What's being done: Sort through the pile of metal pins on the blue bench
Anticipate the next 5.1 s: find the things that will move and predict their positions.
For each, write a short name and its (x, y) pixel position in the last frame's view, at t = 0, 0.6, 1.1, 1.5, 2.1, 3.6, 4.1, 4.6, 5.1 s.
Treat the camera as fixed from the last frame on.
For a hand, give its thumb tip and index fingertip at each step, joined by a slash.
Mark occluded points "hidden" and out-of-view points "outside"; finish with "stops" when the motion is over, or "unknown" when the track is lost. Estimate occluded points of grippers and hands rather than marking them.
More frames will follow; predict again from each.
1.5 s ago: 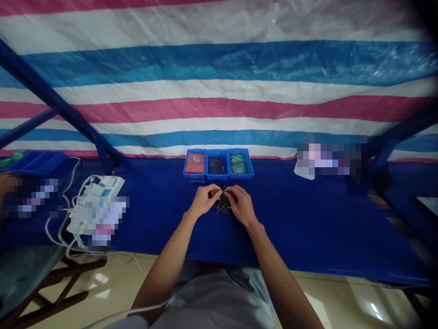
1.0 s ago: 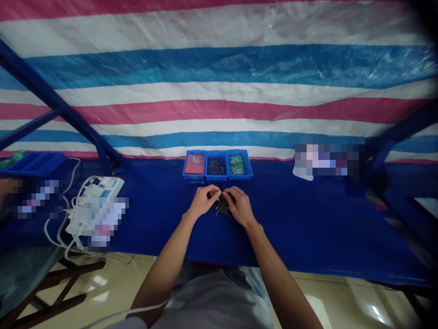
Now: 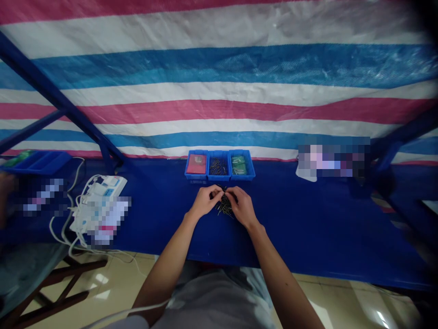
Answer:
right hand: (228, 193)/(225, 195) (228, 193)/(226, 197) (228, 194)/(224, 195) (230, 192)/(228, 197) (230, 191)/(228, 196) (238, 194)/(234, 194) (238, 194)/(234, 196) (237, 195)/(233, 197) (239, 192)/(235, 194)

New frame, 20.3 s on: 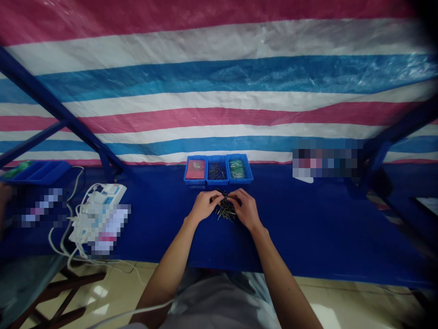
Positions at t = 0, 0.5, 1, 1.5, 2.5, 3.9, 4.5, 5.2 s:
left hand: (223, 197)/(224, 200) (223, 197)/(223, 200) (223, 197)/(223, 200) (222, 195)/(222, 198) (219, 191)/(220, 189) (226, 199)/(227, 198) stops

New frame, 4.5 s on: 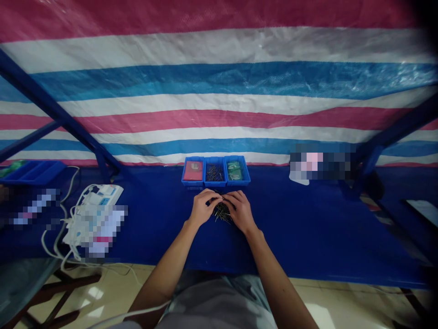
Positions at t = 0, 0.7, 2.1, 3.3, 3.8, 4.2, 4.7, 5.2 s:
right hand: (225, 200)/(220, 197) (226, 199)/(220, 197) (225, 199)/(224, 205) (225, 199)/(227, 208) (226, 199)/(223, 200) (225, 199)/(223, 204) (223, 200)/(221, 198) (225, 199)/(222, 204)

